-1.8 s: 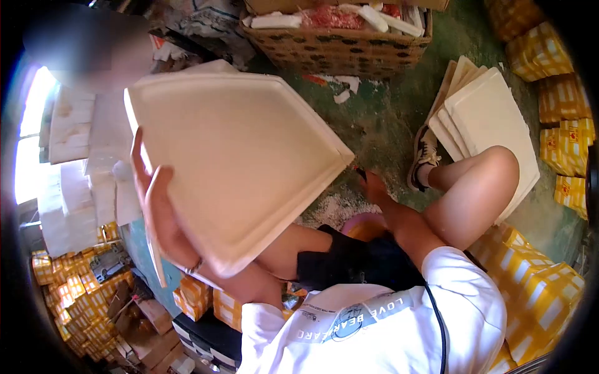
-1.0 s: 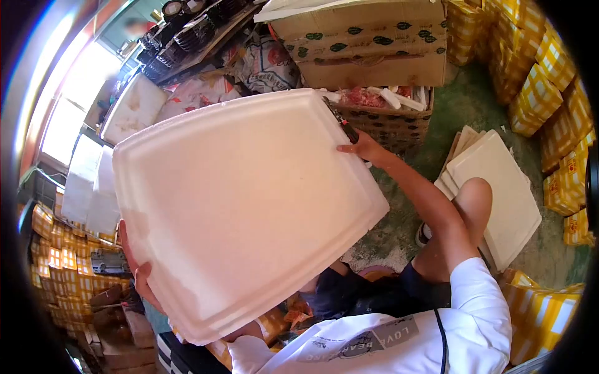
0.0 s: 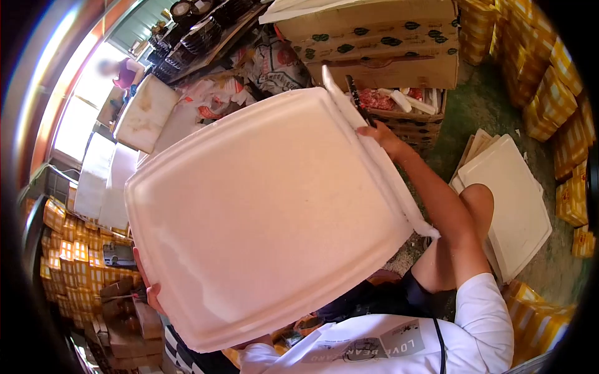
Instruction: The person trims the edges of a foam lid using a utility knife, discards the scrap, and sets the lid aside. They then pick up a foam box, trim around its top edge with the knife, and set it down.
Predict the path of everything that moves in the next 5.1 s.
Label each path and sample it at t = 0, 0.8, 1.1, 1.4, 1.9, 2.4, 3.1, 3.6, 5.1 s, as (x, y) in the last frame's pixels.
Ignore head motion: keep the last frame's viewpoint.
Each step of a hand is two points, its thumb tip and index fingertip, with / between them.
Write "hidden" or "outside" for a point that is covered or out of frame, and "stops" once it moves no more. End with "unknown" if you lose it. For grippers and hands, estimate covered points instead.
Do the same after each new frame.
white foam lid: (262, 215) hidden hidden hidden hidden (262, 184) (335, 200) (355, 200) (351, 186)
black and red utility knife: (359, 105) (408, 78) (334, 79) (293, 156) (368, 128) (354, 168) (383, 191) (361, 181) (366, 186)
long white foam strip: (382, 159) (378, 106) (315, 74) (237, 136) stops
right hand: (357, 124)/(361, 125) (366, 82)/(393, 74) (285, 72)/(318, 64) (284, 166)/(284, 156) (354, 138)/(359, 143) (337, 181)/(348, 167) (375, 198)/(376, 189) (361, 180)/(362, 181) (367, 189)/(365, 187)

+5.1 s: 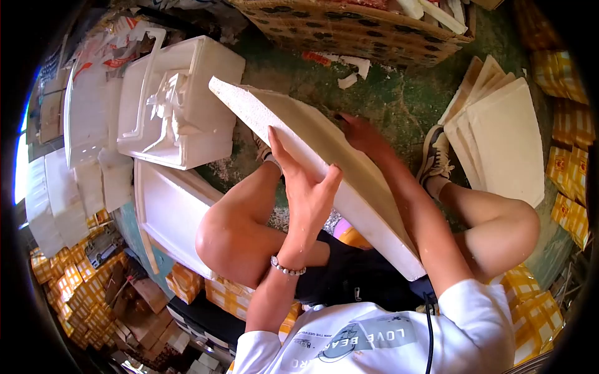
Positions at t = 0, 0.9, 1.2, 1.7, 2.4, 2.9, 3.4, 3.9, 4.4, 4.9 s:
white foam lid: (323, 164) (305, 153) (311, 157) (313, 154) (316, 149) (324, 157) (322, 159) (307, 152) (308, 153) (318, 157)
black and red utility knife: (339, 118) (310, 114) (332, 137) (361, 157) (310, 116) (347, 154) (350, 127) (308, 112) (309, 113) (339, 141)
right hand: (341, 124)/(336, 117) (310, 117)/(309, 117) (334, 136)/(328, 133) (359, 152)/(353, 146) (314, 116)/(311, 114) (350, 155)/(347, 152) (350, 130)/(347, 124) (308, 110)/(309, 111) (310, 114)/(308, 113) (338, 145)/(337, 142)

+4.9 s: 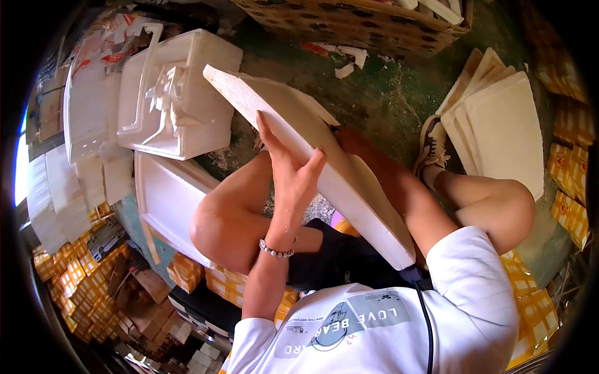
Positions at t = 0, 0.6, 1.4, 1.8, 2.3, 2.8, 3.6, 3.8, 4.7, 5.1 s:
white foam lid: (309, 145) (312, 153) (285, 138) (278, 115) (284, 122) (281, 113) (298, 119) (300, 117) (287, 113) (294, 117)
black and red utility knife: (335, 130) (356, 151) (354, 129) (346, 127) (337, 124) (324, 121) (354, 154) (363, 160) (327, 124) (356, 158)
left hand: (320, 147)/(259, 110) (321, 148)/(261, 111) (283, 142)/(227, 117) (328, 147)/(284, 105) (313, 150)/(275, 109) (314, 147)/(274, 103) (320, 143)/(282, 100) (322, 141)/(282, 98) (314, 145)/(279, 105) (318, 145)/(279, 103)
right hand: (335, 134)/(333, 130) (357, 159)/(354, 150) (355, 134)/(353, 125) (336, 132)/(336, 129) (339, 128)/(335, 118) (325, 124)/(325, 122) (362, 163)/(366, 165) (379, 170)/(382, 169) (329, 129)/(331, 135) (358, 161)/(362, 166)

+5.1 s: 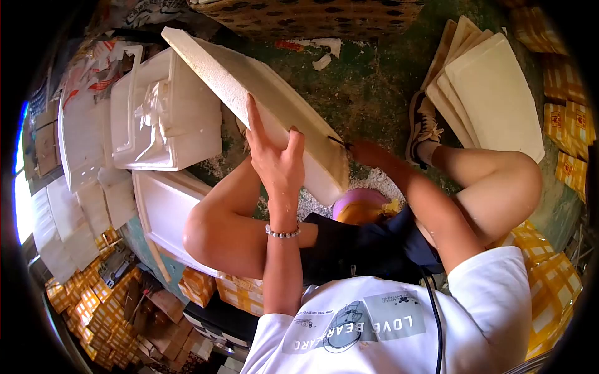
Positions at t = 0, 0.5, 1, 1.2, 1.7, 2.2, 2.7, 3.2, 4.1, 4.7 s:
white foam lid: (267, 105) (260, 100) (257, 99) (263, 97) (265, 103) (258, 96) (260, 94) (270, 104) (266, 103) (263, 98)
black and red utility knife: (346, 145) (301, 100) (308, 116) (326, 127) (350, 146) (306, 102) (306, 114) (325, 131) (319, 111) (315, 120)
right hand: (349, 148)/(354, 152) (303, 103)/(309, 109) (313, 121)/(318, 125) (328, 134)/(333, 135) (361, 154)/(367, 155) (305, 103)/(312, 110) (305, 120)/(312, 123) (332, 140)/(334, 141) (317, 109)/(323, 113) (315, 123)/(316, 121)

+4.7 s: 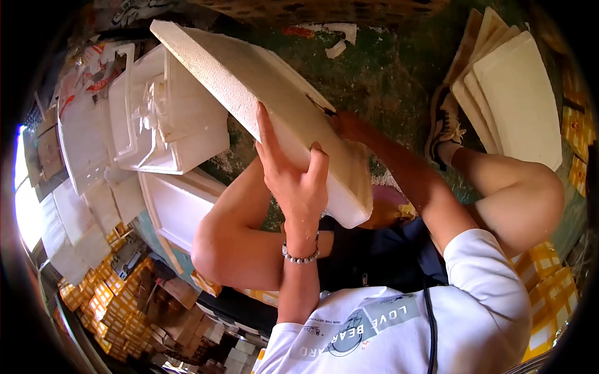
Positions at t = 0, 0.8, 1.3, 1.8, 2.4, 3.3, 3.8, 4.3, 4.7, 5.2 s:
white foam lid: (271, 110) (277, 119) (281, 117) (281, 115) (283, 115) (285, 122) (286, 114) (282, 118) (280, 119) (284, 117)
black and red utility knife: (329, 113) (331, 117) (341, 126) (343, 125) (355, 137) (379, 154) (369, 155) (374, 156) (370, 155) (367, 158)
right hand: (329, 117)/(330, 114) (334, 125)/(339, 125) (343, 137)/(350, 137) (351, 140)/(354, 137) (360, 147)/(364, 147) (386, 160)/(393, 165) (369, 161)/(374, 161) (380, 162)/(383, 163) (376, 160)/(380, 162) (364, 162)/(369, 161)

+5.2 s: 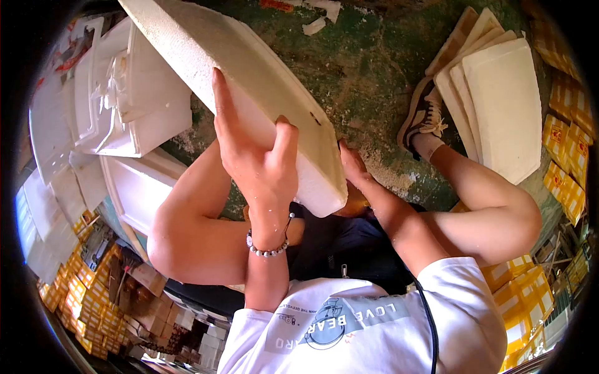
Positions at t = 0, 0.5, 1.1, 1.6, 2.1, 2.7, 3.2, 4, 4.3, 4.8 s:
white foam lid: (248, 92) (251, 91) (259, 77) (264, 73) (271, 63) (261, 61) (244, 62) (202, 99) (95, 265) (122, 279)
black and red utility knife: (338, 142) (358, 135) (353, 130) (359, 137) (345, 134) (344, 131) (345, 133) (361, 119) (378, 77) outside
left hand: (279, 119)/(217, 72) (288, 111)/(215, 66) (290, 113)/(230, 57) (299, 99)/(234, 38) (300, 95)/(240, 31) (281, 84)/(221, 34) (252, 82)/(199, 39) (159, 124)/(108, 98) (133, 345)/(89, 307) (182, 337)/(153, 308)
right hand: (334, 145)/(339, 145) (355, 139)/(362, 137) (347, 133)/(351, 130) (357, 140)/(363, 137) (334, 133)/(340, 127) (340, 134)/(348, 132) (345, 136)/(352, 134) (360, 123)/(367, 120) (375, 84)/(382, 83) (183, 131)/(201, 11)

